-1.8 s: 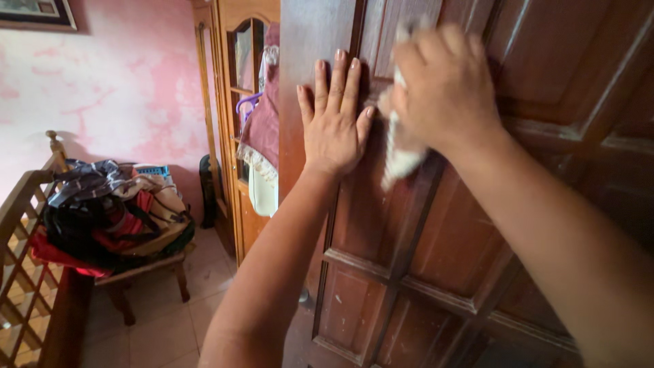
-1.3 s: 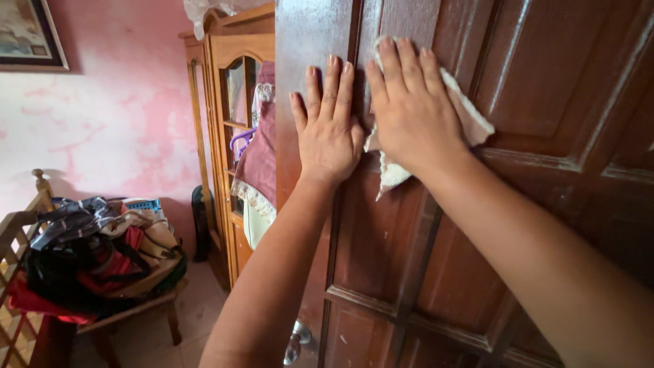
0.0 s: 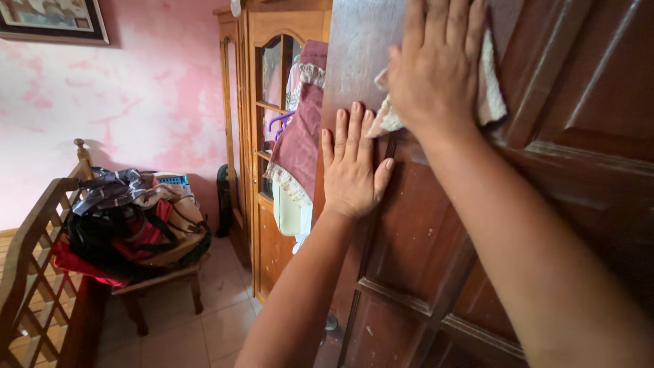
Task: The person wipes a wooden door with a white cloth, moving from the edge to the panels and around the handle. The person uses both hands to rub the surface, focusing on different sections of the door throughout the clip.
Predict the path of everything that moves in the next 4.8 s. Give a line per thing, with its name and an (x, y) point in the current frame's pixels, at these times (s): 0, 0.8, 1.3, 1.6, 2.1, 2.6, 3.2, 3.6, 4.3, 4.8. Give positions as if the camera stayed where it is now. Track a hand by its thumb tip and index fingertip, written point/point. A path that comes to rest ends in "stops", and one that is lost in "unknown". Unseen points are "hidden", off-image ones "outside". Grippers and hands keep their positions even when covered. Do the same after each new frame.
white cloth: (450, 87) (414, 150) (418, 135) (381, 202) (381, 207) (360, 260) (354, 283) (352, 310) (350, 322) (377, 343)
left hand: (390, 160)/(367, 114) (380, 201)/(354, 161) (385, 210)/(346, 172) (354, 235)/(337, 203) (344, 289)/(319, 255) (334, 298)/(310, 263) (318, 303)/(298, 269) (319, 338)/(291, 293) (315, 345)/(286, 296) (321, 351)/(284, 310)
right hand: (387, 57)/outside (357, 167)/(350, 139) (354, 131)/(362, 83) (327, 203)/(329, 167) (335, 204)/(327, 173) (314, 267)/(310, 235) (313, 289)/(308, 258) (315, 332)/(305, 310) (315, 340)/(295, 317) (345, 366)/(331, 342)

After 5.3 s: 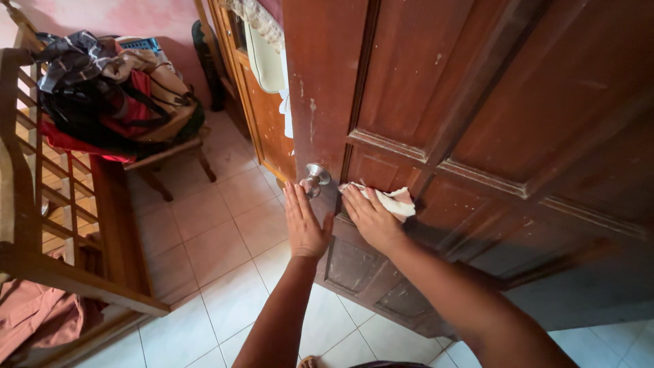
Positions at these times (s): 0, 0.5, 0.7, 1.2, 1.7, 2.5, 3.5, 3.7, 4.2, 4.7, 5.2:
white cloth: (386, 201) (400, 176) (406, 177) (384, 198) (374, 231) (398, 252) (396, 257) (380, 242) (393, 257) (430, 261) (416, 261)
left hand: (331, 212)/(296, 184) (352, 225)/(324, 197) (356, 230)/(330, 201) (357, 257)/(334, 227) (349, 271)/(335, 238) (344, 280)/(335, 246) (344, 283)/(337, 247) (340, 285)/(334, 248) (351, 287)/(344, 251) (370, 293)/(367, 255) (384, 303)/(380, 265)
right hand: (354, 215)/(346, 192) (363, 192)/(353, 166) (371, 192)/(364, 170) (358, 216)/(349, 190) (352, 251)/(345, 229) (361, 248)/(364, 230) (364, 248)/(367, 232) (348, 238)/(351, 226) (360, 247)/(364, 228) (406, 256)/(406, 244) (397, 259)/(399, 245)

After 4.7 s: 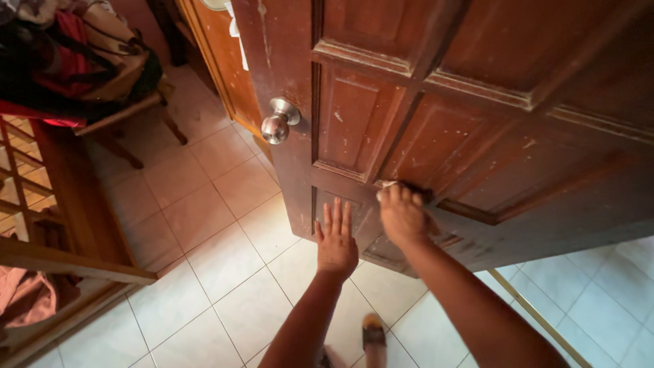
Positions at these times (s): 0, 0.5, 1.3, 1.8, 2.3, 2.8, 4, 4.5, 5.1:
white cloth: (411, 204) (396, 205) (411, 209) (395, 201) (429, 218) (462, 232) (469, 231) (463, 229) (469, 232)
left hand: (351, 241)/(345, 203) (365, 250)/(359, 213) (381, 250)/(377, 213) (376, 251)/(372, 214) (399, 255)/(397, 217) (417, 260)/(417, 221) (425, 261)/(430, 222) (422, 262)/(429, 222) (426, 268)/(432, 228)
right hand: (386, 202)/(386, 189) (377, 206)/(378, 191) (404, 219)/(406, 196) (384, 216)/(387, 189) (413, 220)/(417, 201) (451, 238)/(450, 222) (462, 239)/(465, 217) (448, 233)/(454, 217) (462, 234)/(466, 218)

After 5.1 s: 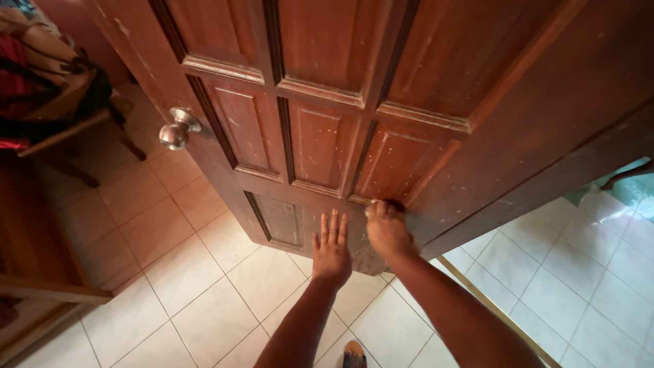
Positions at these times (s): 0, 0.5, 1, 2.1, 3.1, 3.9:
white cloth: (379, 216) (379, 211) (384, 217) (379, 225) (411, 176) (435, 191)
left hand: (339, 253)/(342, 215) (342, 248)/(347, 210) (339, 252)/(343, 214) (344, 242)/(346, 206) (388, 211)/(389, 178) (415, 169)/(417, 151)
right hand: (371, 218)/(377, 203) (374, 230)/(374, 202) (373, 220)/(379, 206) (373, 218)/(378, 204) (400, 187)/(414, 166) (443, 170)/(446, 156)

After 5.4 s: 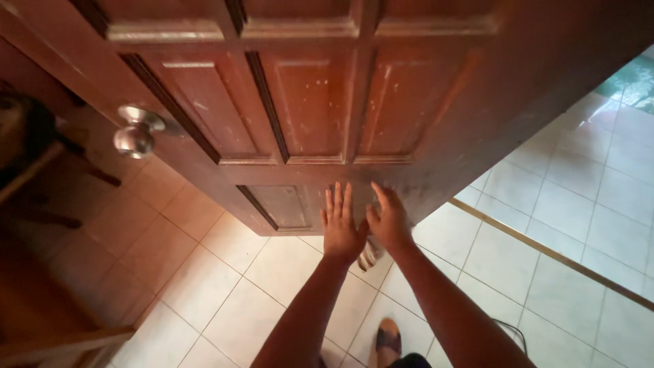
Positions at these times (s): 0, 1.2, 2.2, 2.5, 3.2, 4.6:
white cloth: (370, 250) (356, 249) (334, 237) (330, 232) (377, 196) (343, 162)
left hand: (367, 219)/(347, 185) (337, 243)/(326, 220) (321, 226)/(311, 218) (322, 223)/(317, 218) (333, 202)/(324, 189) (312, 173)/(298, 151)
right hand: (370, 206)/(374, 183) (348, 249)/(353, 233) (336, 219)/(332, 224) (337, 221)/(339, 218) (392, 197)/(401, 192) (316, 159)/(321, 151)

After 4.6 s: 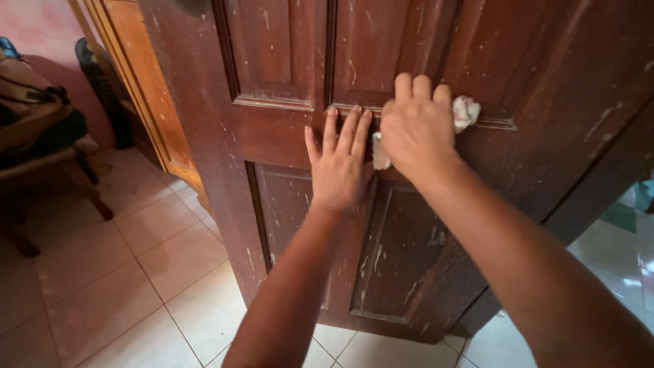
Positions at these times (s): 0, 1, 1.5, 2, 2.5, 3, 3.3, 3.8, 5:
white cloth: (429, 128) (365, 136) (386, 126) (449, 122) (441, 132) (421, 136) (423, 104) (397, 77) (441, 119)
left hand: (370, 166)/(365, 110) (320, 153)/(311, 95) (333, 145)/(314, 93) (341, 154)/(314, 92) (366, 154)/(329, 88) (370, 159)/(343, 85) (372, 162)/(343, 89) (375, 159)/(333, 91) (372, 156)/(345, 98)
right hand: (391, 118)/(398, 111) (336, 122)/(336, 97) (364, 121)/(363, 93) (406, 123)/(402, 95) (421, 122)/(420, 104) (402, 122)/(401, 107) (388, 99)/(391, 78) (367, 65)/(370, 57) (406, 120)/(406, 105)

